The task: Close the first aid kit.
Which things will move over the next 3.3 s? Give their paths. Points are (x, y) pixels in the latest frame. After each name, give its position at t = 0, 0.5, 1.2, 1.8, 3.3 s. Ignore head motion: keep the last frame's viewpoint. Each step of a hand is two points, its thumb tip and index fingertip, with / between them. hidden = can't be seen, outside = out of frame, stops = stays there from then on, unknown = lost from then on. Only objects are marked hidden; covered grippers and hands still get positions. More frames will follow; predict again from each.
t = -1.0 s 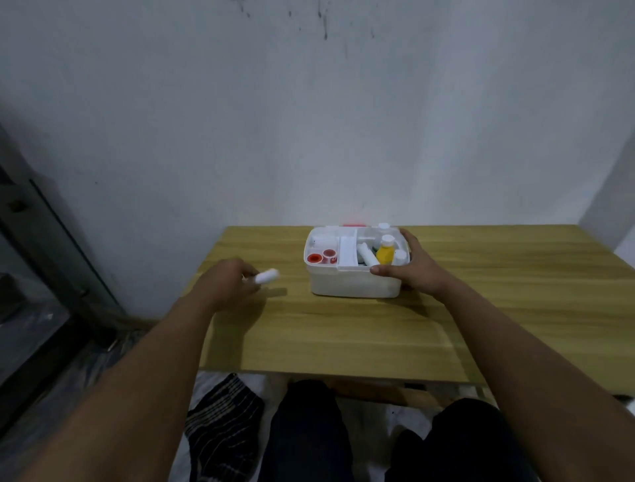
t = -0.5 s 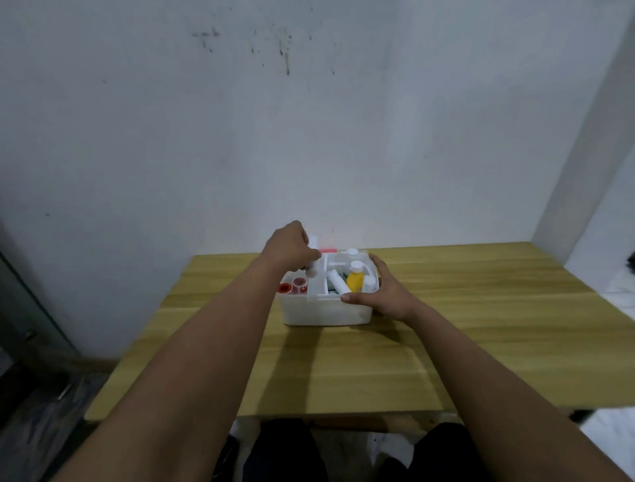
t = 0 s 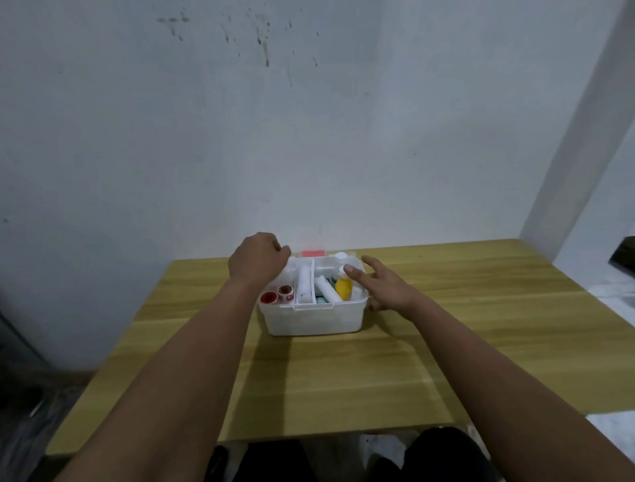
white first aid kit with clear lid and red latch: (313, 300) (313, 300) (311, 293) (309, 309) (328, 250)
left hand: (285, 247)/(277, 254) (276, 244)/(273, 267) (270, 193)/(271, 212) (277, 260)/(274, 259) (304, 237)/(285, 226)
right hand: (345, 267)/(361, 255) (343, 246)/(345, 262) (345, 199)/(349, 211) (342, 258)/(358, 255) (342, 238)/(369, 227)

